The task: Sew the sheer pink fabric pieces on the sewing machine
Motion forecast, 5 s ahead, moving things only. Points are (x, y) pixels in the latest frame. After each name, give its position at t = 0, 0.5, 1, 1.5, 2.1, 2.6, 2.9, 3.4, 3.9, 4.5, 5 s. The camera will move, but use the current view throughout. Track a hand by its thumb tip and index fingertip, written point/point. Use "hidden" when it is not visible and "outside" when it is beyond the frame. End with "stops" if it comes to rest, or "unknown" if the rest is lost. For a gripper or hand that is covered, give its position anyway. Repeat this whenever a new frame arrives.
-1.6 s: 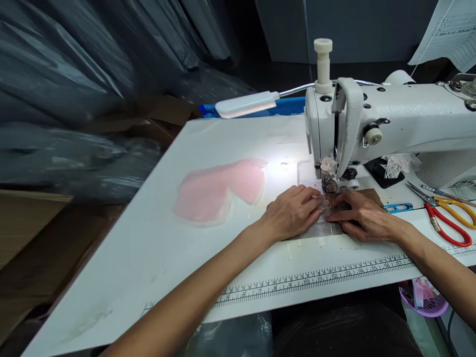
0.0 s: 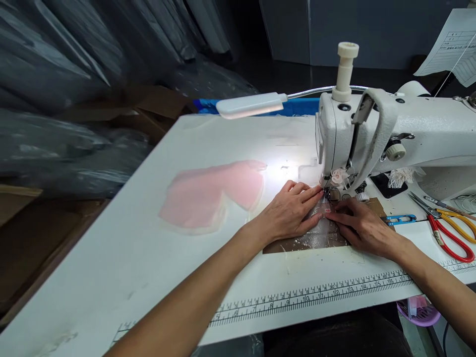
sheer pale pink fabric piece: (320, 206) (318, 206) (320, 202) (317, 198) stops
left hand: (323, 213)/(325, 197) (324, 214)/(325, 196) (322, 223)/(324, 216) (323, 217)/(324, 207) (314, 185)/(315, 181) (320, 218)/(324, 213) (322, 221)/(320, 223) (324, 223)/(327, 220) (326, 221)/(328, 223) (325, 224)/(328, 227) (323, 237)/(326, 231)
right hand: (340, 223)/(323, 216) (339, 223)/(323, 216) (340, 223)/(325, 215) (339, 222)/(325, 214) (349, 210)/(334, 202) (350, 208)/(336, 204) (341, 221)/(331, 211) (335, 223)/(329, 224) (341, 207)/(330, 206) (340, 215)/(326, 211) (339, 218)/(326, 214)

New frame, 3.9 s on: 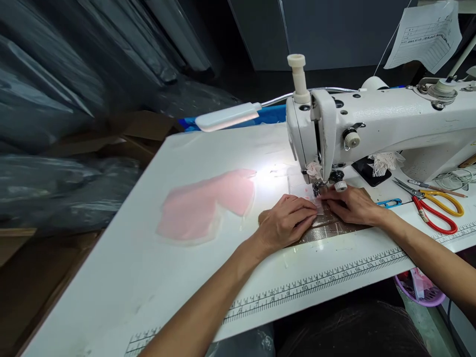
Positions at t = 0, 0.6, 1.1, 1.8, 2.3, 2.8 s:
sheer pale pink fabric piece: (306, 194) (307, 196) (305, 194) (302, 190) (299, 185) (297, 180)
left hand: (314, 214)/(317, 216) (314, 217)/(318, 220) (313, 229)/(316, 224) (309, 222)/(316, 207) (309, 217)/(313, 200) (311, 214)/(310, 198)
right hand: (329, 200)/(319, 201) (329, 208)/(315, 206) (328, 211)/(316, 209) (325, 208)/(313, 204) (326, 207)/(314, 201) (337, 189)/(339, 198)

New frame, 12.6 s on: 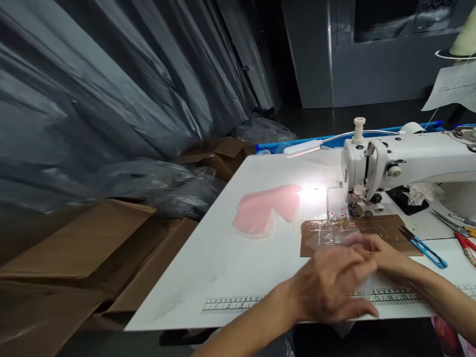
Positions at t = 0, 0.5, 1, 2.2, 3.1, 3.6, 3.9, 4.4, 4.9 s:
sheer pale pink fabric piece: (357, 268) (354, 244) (356, 225) (337, 232) (338, 232) (339, 232) (338, 233) (345, 230) (344, 222)
left hand: (380, 313)/(383, 268) (338, 238)/(340, 237) (337, 201)/(341, 202) (331, 237)/(329, 216) (333, 228)/(325, 213) (334, 228)/(326, 213) (333, 228)/(325, 213) (345, 227)/(343, 226) (347, 221)/(348, 210)
right hand: (341, 255)/(337, 247) (369, 235)/(363, 231) (374, 232)/(379, 226) (356, 231)/(345, 223) (359, 233)/(347, 222) (362, 232)/(348, 229) (363, 240)/(349, 238) (364, 242)/(348, 239) (361, 234)/(349, 226)

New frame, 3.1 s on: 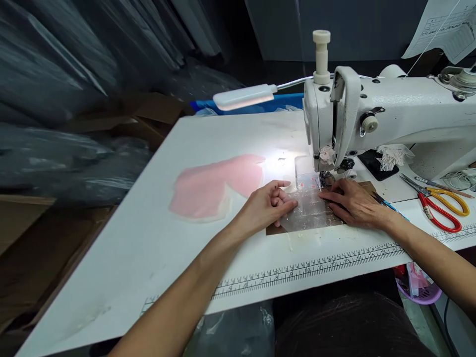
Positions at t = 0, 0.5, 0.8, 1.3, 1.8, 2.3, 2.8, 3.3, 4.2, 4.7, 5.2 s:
sheer pale pink fabric piece: (307, 205) (308, 206) (307, 207) (315, 203) (314, 195) (314, 195) (313, 194) (315, 193) (314, 188) (313, 183) (310, 181)
left hand: (301, 202)/(292, 186) (302, 202)/(293, 187) (301, 202)/(292, 187) (314, 200)/(314, 199) (317, 194)/(319, 181) (316, 196)/(318, 182) (318, 197)/(319, 182) (319, 197)/(318, 182) (318, 200)/(319, 191) (316, 192)/(318, 184) (303, 160)/(309, 159)
right hand: (330, 205)/(318, 195) (333, 204)/(319, 202) (334, 212)/(319, 211) (335, 213)/(319, 212) (332, 205)/(320, 199) (332, 204)/(319, 198) (332, 204)/(319, 198) (334, 203)/(321, 200) (333, 204)/(320, 196) (333, 203)/(319, 194) (336, 200)/(321, 193)

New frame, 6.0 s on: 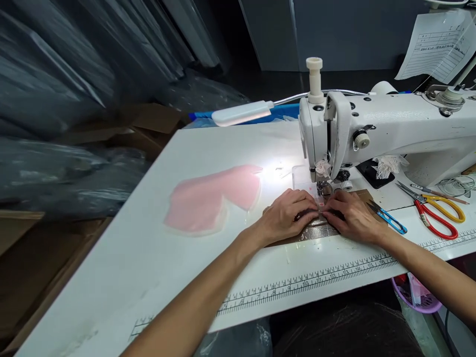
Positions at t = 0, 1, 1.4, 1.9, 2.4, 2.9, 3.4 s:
sheer pale pink fabric piece: (309, 193) (310, 192) (311, 190) (307, 187) (306, 185) (304, 180) (302, 177)
left hand: (318, 212)/(318, 211) (319, 213)/(320, 216) (315, 221)/(320, 219) (312, 219)/(319, 212) (312, 215)/(320, 205) (310, 212)/(319, 198) (312, 209)/(315, 196)
right hand: (324, 213)/(323, 213) (334, 207)/(321, 201) (331, 213)/(318, 208) (327, 208)/(316, 200) (328, 210)/(316, 201) (330, 206)/(320, 198) (335, 187)/(333, 197)

